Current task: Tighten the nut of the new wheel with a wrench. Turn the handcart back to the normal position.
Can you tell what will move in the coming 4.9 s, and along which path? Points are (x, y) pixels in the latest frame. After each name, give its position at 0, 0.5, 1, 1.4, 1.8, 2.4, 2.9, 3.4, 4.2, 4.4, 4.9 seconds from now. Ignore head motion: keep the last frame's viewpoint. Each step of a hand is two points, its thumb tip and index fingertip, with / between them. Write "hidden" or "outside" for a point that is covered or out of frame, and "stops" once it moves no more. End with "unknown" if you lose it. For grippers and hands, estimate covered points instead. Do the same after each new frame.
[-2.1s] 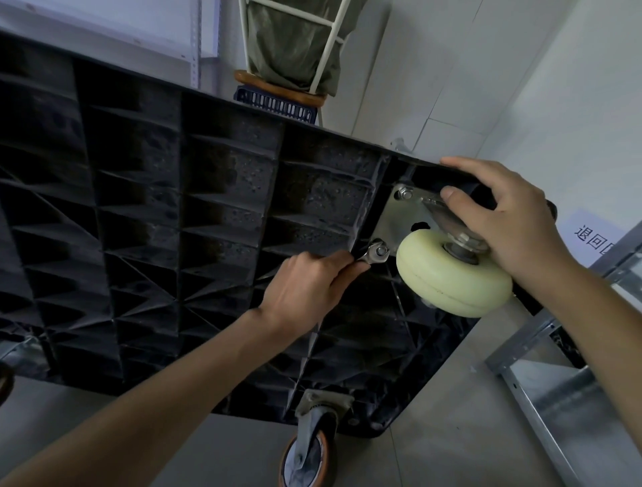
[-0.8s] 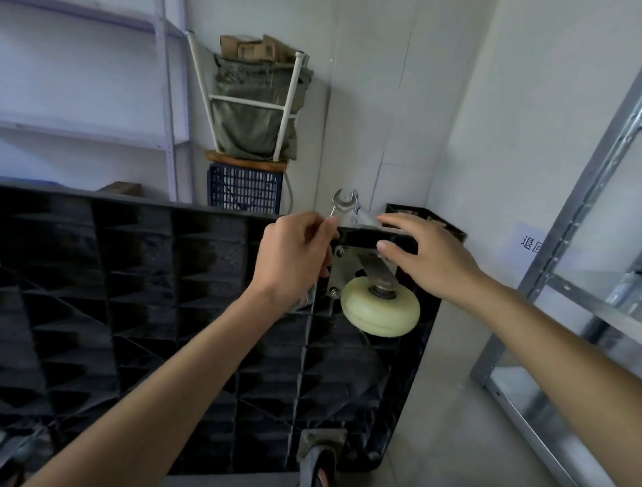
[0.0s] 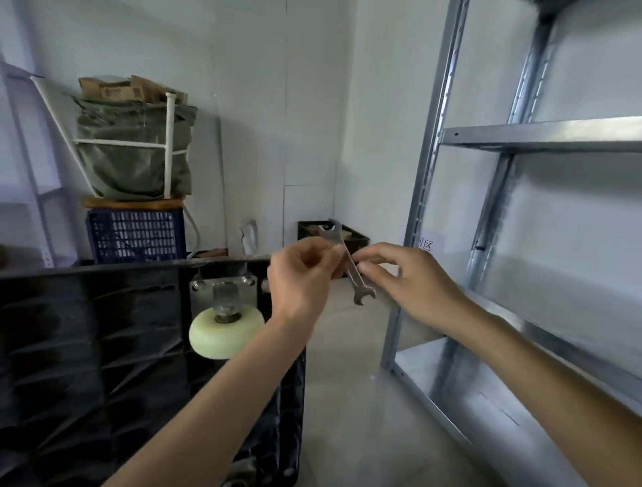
silver open-end wrench: (348, 263) (410, 342) (464, 468) outside outside hidden hidden hidden hidden hidden hidden
black platform handcart with grey handle: (90, 387) (90, 387) (90, 387) (90, 387) (90, 387) (90, 387) (90, 387) (90, 387) (69, 425) (30, 452) outside
left hand: (340, 248)/(342, 254) (402, 331)/(404, 339) (410, 482)/(405, 450) outside outside outside (416, 446)/(408, 407) (372, 233)/(362, 201) (213, 243)/(200, 234) (213, 248)/(199, 250) (217, 247)/(192, 286)
right hand: (360, 263)/(350, 257) (411, 342)/(411, 340) (464, 461)/(463, 464) outside outside outside (438, 453)/(440, 425) (384, 255)/(385, 237) (228, 232)/(249, 226) (222, 252)/(251, 254) (252, 258)/(258, 259)

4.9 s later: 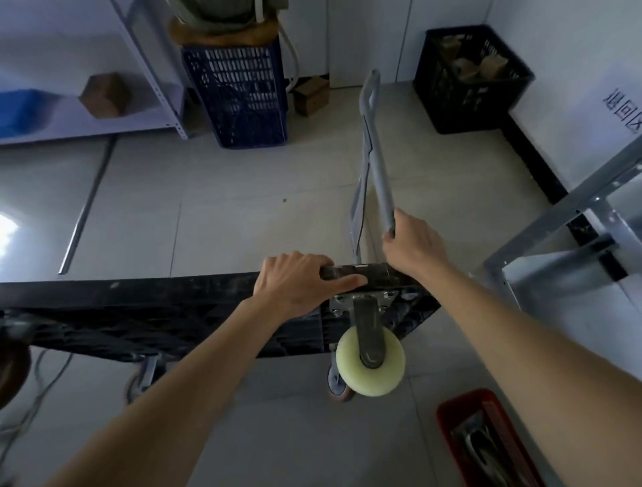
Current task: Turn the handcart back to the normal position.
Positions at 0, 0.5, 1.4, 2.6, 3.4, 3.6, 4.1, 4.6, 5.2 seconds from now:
black platform handcart with grey handle: (201, 316) (189, 364) (211, 413) outside outside outside outside outside outside
left hand: (365, 276)/(330, 274) (376, 373)/(345, 337) outside/(355, 475) outside outside outside outside unknown
right hand: (390, 230)/(395, 228) (404, 283)/(417, 248) (426, 341)/(429, 322) outside outside outside outside unknown

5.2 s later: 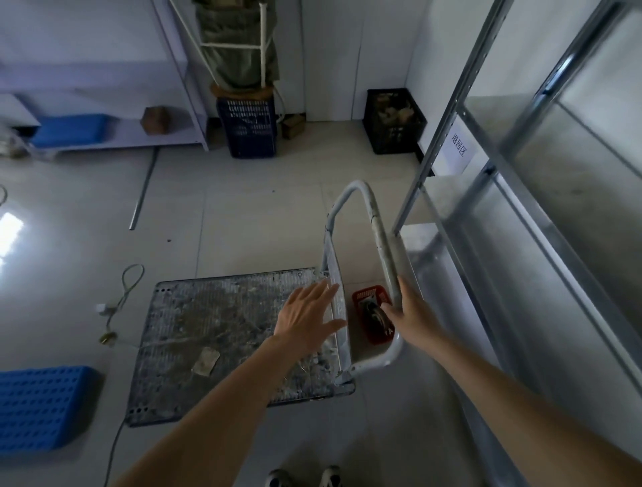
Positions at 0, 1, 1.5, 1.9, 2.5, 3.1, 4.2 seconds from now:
black platform handcart with grey handle: (241, 339) (210, 343) (141, 368) (86, 382) (52, 393) (129, 375) (266, 344)
left hand: (345, 316)/(335, 276) (232, 342)/(215, 311) (148, 363)/(132, 331) (95, 374)/(79, 340) (79, 376)/(64, 339) (153, 360)/(140, 323) (252, 320)/(236, 286)
right hand: (382, 301)/(399, 271) (358, 308)/(369, 275) (300, 330)/(311, 294) (237, 355)/(248, 316) (194, 381)/(204, 334) (290, 352)/(300, 308) (441, 337)/(458, 289)

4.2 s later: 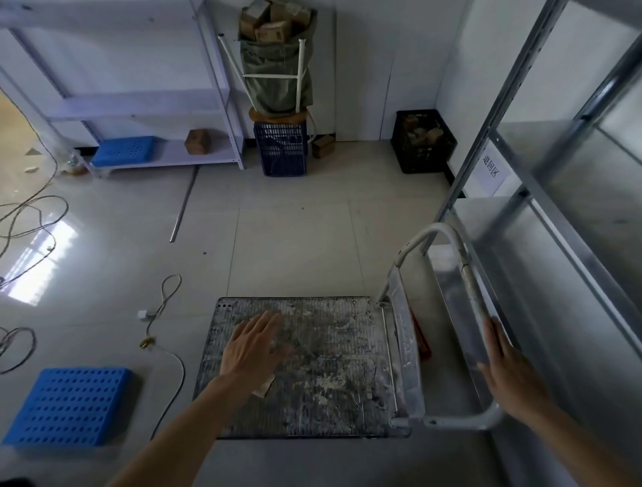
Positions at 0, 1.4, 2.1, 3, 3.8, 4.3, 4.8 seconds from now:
black platform handcart with grey handle: (301, 362) (202, 385) (126, 399) (167, 396) (261, 377) (297, 369) (300, 373)
left hand: (292, 339)/(277, 306) (206, 376)/(197, 342) (151, 402)/(143, 368) (197, 395)/(186, 360) (272, 369)/(259, 340) (302, 360)/(289, 329) (309, 364)/(297, 335)
right hand: (474, 366)/(492, 318) (359, 389)/(375, 344) (256, 398)/(276, 356) (305, 385)/(318, 344) (407, 363)/(430, 314) (445, 352)/(469, 306) (436, 352)/(465, 306)

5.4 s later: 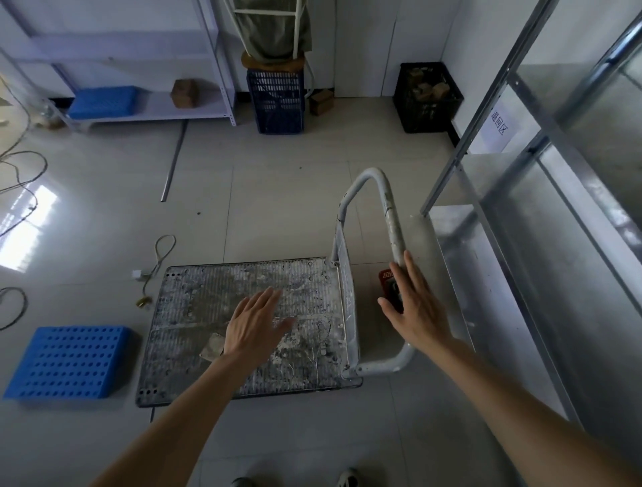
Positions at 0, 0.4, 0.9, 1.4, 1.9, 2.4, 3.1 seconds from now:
black platform handcart with grey handle: (251, 326) (180, 332) (121, 340) (129, 338) (186, 330) (247, 322) (287, 316)
left hand: (292, 312)/(277, 282) (237, 323)/(220, 294) (181, 334)/(164, 305) (186, 332)/(169, 303) (234, 322)/(218, 293) (277, 305)/(262, 278) (297, 284)/(282, 253)
right hand: (379, 298)/(395, 261) (298, 306)/(315, 267) (242, 316)/(255, 276) (251, 314)/(265, 274) (325, 303)/(336, 265) (400, 292)/(414, 251) (441, 292)/(464, 246)

